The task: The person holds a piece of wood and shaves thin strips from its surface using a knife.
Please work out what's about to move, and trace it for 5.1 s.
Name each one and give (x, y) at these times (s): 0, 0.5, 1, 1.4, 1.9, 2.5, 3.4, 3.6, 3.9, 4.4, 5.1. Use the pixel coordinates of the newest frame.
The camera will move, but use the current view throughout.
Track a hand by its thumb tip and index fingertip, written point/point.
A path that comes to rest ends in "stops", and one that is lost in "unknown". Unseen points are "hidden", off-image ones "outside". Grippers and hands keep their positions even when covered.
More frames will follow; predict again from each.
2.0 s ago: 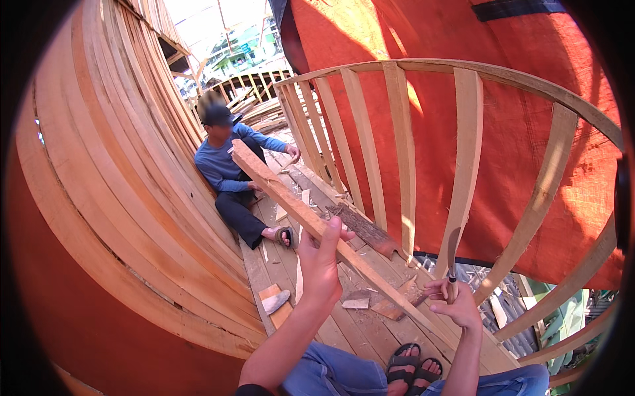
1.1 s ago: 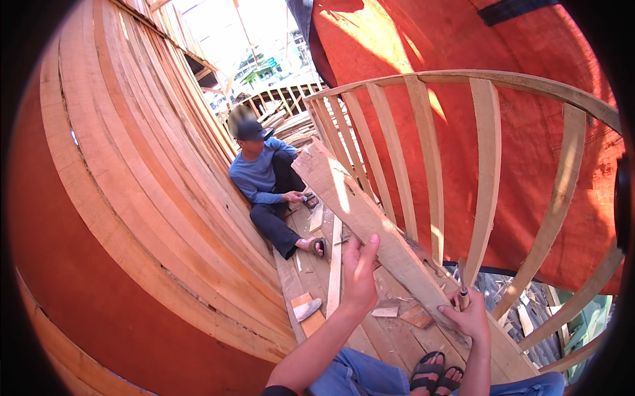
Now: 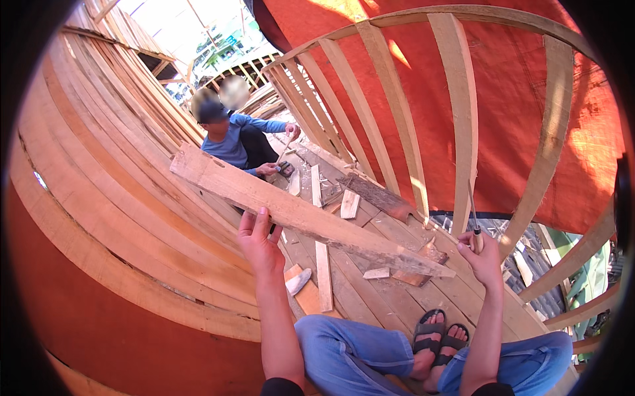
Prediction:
long tapered wooden plank: (300, 215) (306, 217) (332, 220) (329, 215) (335, 205) (332, 204) (335, 199) (333, 199) (334, 199) (333, 198) (328, 198)
curved knife with wooden handle: (475, 224) (467, 239) (438, 236) (392, 207) (316, 149) (316, 169) (355, 174) (324, 161) (309, 161) (321, 182) (358, 214)
left hand: (262, 208)/(258, 201) (273, 208)/(271, 200) (303, 210)/(306, 203) (307, 208)/(311, 199) (321, 211)/(324, 197) (323, 214)/(324, 197) (328, 216)/(327, 196) (327, 217)/(326, 196) (329, 219)/(328, 196) (328, 217)/(330, 199) (313, 212)/(325, 198)
right hand: (459, 249)/(464, 240) (454, 248)/(459, 248) (456, 251)/(464, 252) (408, 230)/(420, 228) (342, 173)/(365, 169) (339, 199)/(365, 196) (370, 211)/(398, 211) (345, 195)/(376, 194) (329, 195)/(359, 193) (336, 219)/(364, 219) (369, 248)/(392, 247)

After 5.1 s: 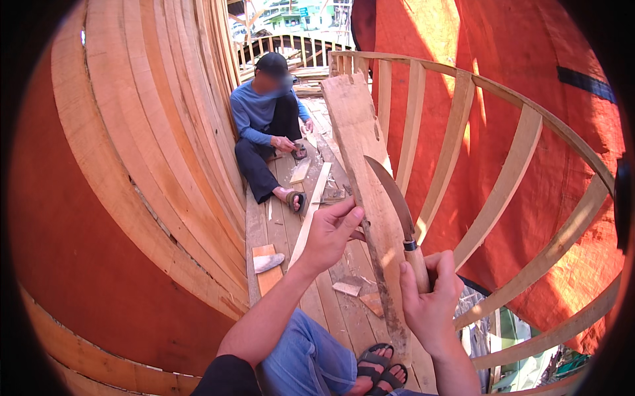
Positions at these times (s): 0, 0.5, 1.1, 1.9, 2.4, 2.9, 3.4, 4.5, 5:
long tapered wooden plank: (376, 203) (373, 201) (368, 213) (356, 222) (342, 236) (328, 235) (325, 228) (322, 215) (315, 214)
curved knife with wooden handle: (408, 232) (409, 263) (423, 334) (424, 345) (432, 324) (459, 320) (447, 310) (462, 289) (465, 289)
left hand: (358, 208)/(370, 201) (354, 205)/(365, 204) (345, 198)/(357, 192) (326, 193)/(337, 193) (305, 187)/(313, 187) (268, 182)/(273, 181) (266, 183)/(270, 180) (272, 182)/(276, 178) (262, 183)/(268, 177)
right hand: (403, 266)/(424, 273) (408, 291)/(429, 292) (419, 342)/(433, 337) (432, 353)/(441, 347) (439, 338)/(450, 331) (453, 324)/(463, 321) (452, 324)/(460, 320) (462, 306)/(464, 311) (471, 299)/(462, 314)

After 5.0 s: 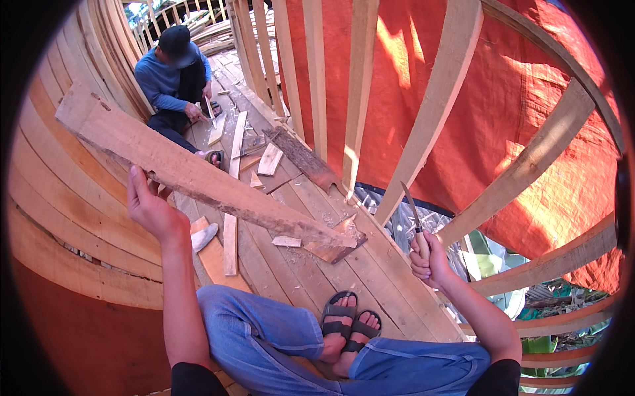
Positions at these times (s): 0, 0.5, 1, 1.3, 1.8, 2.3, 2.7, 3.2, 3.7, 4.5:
long tapered wooden plank: (201, 180) (202, 203) (205, 208) (213, 211) (216, 209) (220, 211) (228, 212) (222, 206) (217, 209) (219, 203)
curved knife with wooden handle: (416, 220) (394, 229) (264, 236) (316, 248) (308, 247) (288, 245) (290, 242) (306, 236) (323, 243) (331, 239)
left hand: (132, 171)/(141, 160) (118, 173)/(139, 152) (105, 180)/(133, 161) (106, 183)/(131, 164) (107, 181)/(134, 160) (110, 178)/(136, 158) (108, 180)/(137, 158) (109, 186)/(137, 137) (110, 183)/(135, 154) (119, 173)/(148, 151)
right hand: (425, 231)/(418, 250) (400, 245)/(398, 253) (276, 258)/(281, 257) (314, 260)/(317, 266) (310, 262)/(311, 270) (294, 262)/(294, 269) (298, 260)/(298, 266) (310, 251)/(311, 257) (320, 254)/(323, 260) (331, 249)/(329, 257)

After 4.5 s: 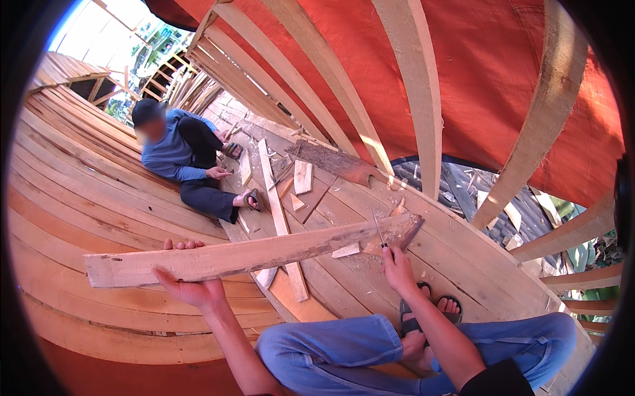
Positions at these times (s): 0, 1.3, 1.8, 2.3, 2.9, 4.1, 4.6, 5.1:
long tapered wooden plank: (248, 256) (227, 259) (233, 256) (223, 264) (211, 267) (218, 275) (216, 275) (209, 279)
curved knife with wooden handle: (382, 238) (365, 238) (365, 237) (355, 250) (346, 253) (353, 216) (355, 220) (358, 228)
left hand: (151, 271)/(167, 241) (154, 270)/(168, 245) (161, 260)/(172, 244) (156, 268)/(170, 248) (158, 278)/(171, 257) (166, 291)/(175, 264) (166, 288)/(176, 262) (169, 288)/(181, 261)
right hand: (385, 248)/(387, 257) (371, 255)/(375, 258) (371, 255)/(376, 257) (359, 268)/(367, 263) (354, 271)/(362, 265) (355, 248)/(361, 242) (350, 252)/(360, 246) (353, 256)/(364, 249)

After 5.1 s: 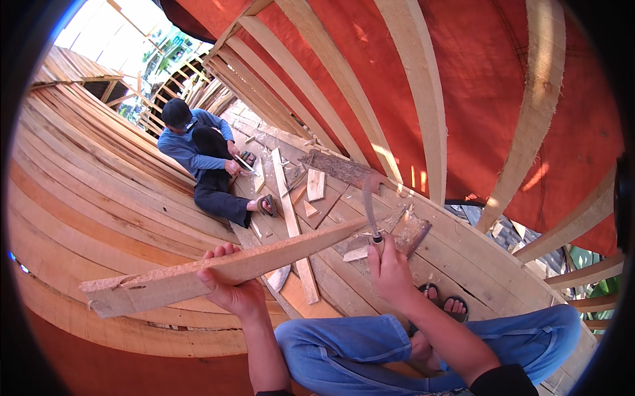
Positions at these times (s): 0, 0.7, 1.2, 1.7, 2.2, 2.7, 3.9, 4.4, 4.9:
long tapered wooden plank: (236, 267) (235, 266) (231, 268) (231, 269) (237, 265) (234, 264) (235, 268) (251, 271) (277, 257)
curved knife with wooden handle: (374, 227) (359, 239) (364, 227) (375, 223) (367, 243) (364, 240) (360, 238) (358, 242) (352, 245)
left hand: (197, 273)/(208, 250) (199, 269)/(212, 247) (199, 271)/(212, 249) (199, 270)/(211, 247) (202, 267)/(215, 244) (200, 267)/(213, 245) (199, 271)/(213, 248) (163, 291)/(174, 271) (195, 251)/(210, 244)
right hand: (370, 253)/(379, 247) (363, 260)/(373, 255) (364, 256)/(375, 250) (368, 253)/(378, 248) (370, 259)/(380, 251) (372, 259)/(380, 251) (364, 260)/(374, 255) (369, 262)/(376, 260) (368, 261)/(373, 262)

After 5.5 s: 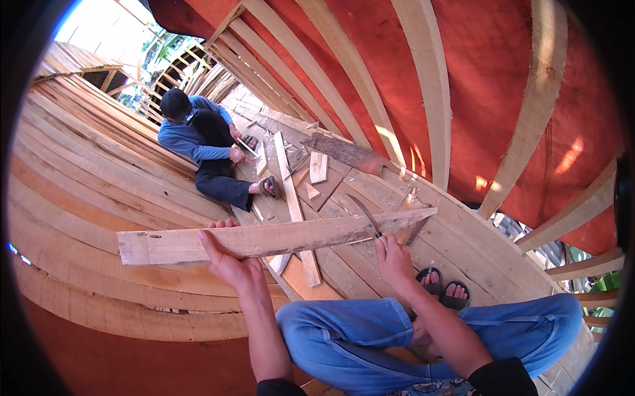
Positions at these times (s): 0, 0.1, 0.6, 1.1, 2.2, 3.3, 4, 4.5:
long tapered wooden plank: (280, 239) (280, 238) (281, 241) (289, 239) (288, 241) (278, 246) (279, 255) (280, 253)
curved knife with wooden handle: (373, 224) (383, 226) (366, 229) (362, 237) (401, 232) (355, 246) (370, 242) (368, 245)
left hand: (197, 233)/(212, 225) (197, 232)/(212, 225) (196, 238)/(211, 227) (199, 236)/(211, 229) (188, 247)/(208, 233) (175, 260)/(192, 247) (174, 265)/(186, 255) (183, 265)/(189, 251)
right hand: (376, 246)/(383, 244) (381, 244)/(388, 243) (377, 249)/(384, 249) (370, 256)/(378, 254) (397, 245)/(402, 252) (370, 258)/(376, 262) (372, 257)/(377, 262) (381, 258)/(385, 264)

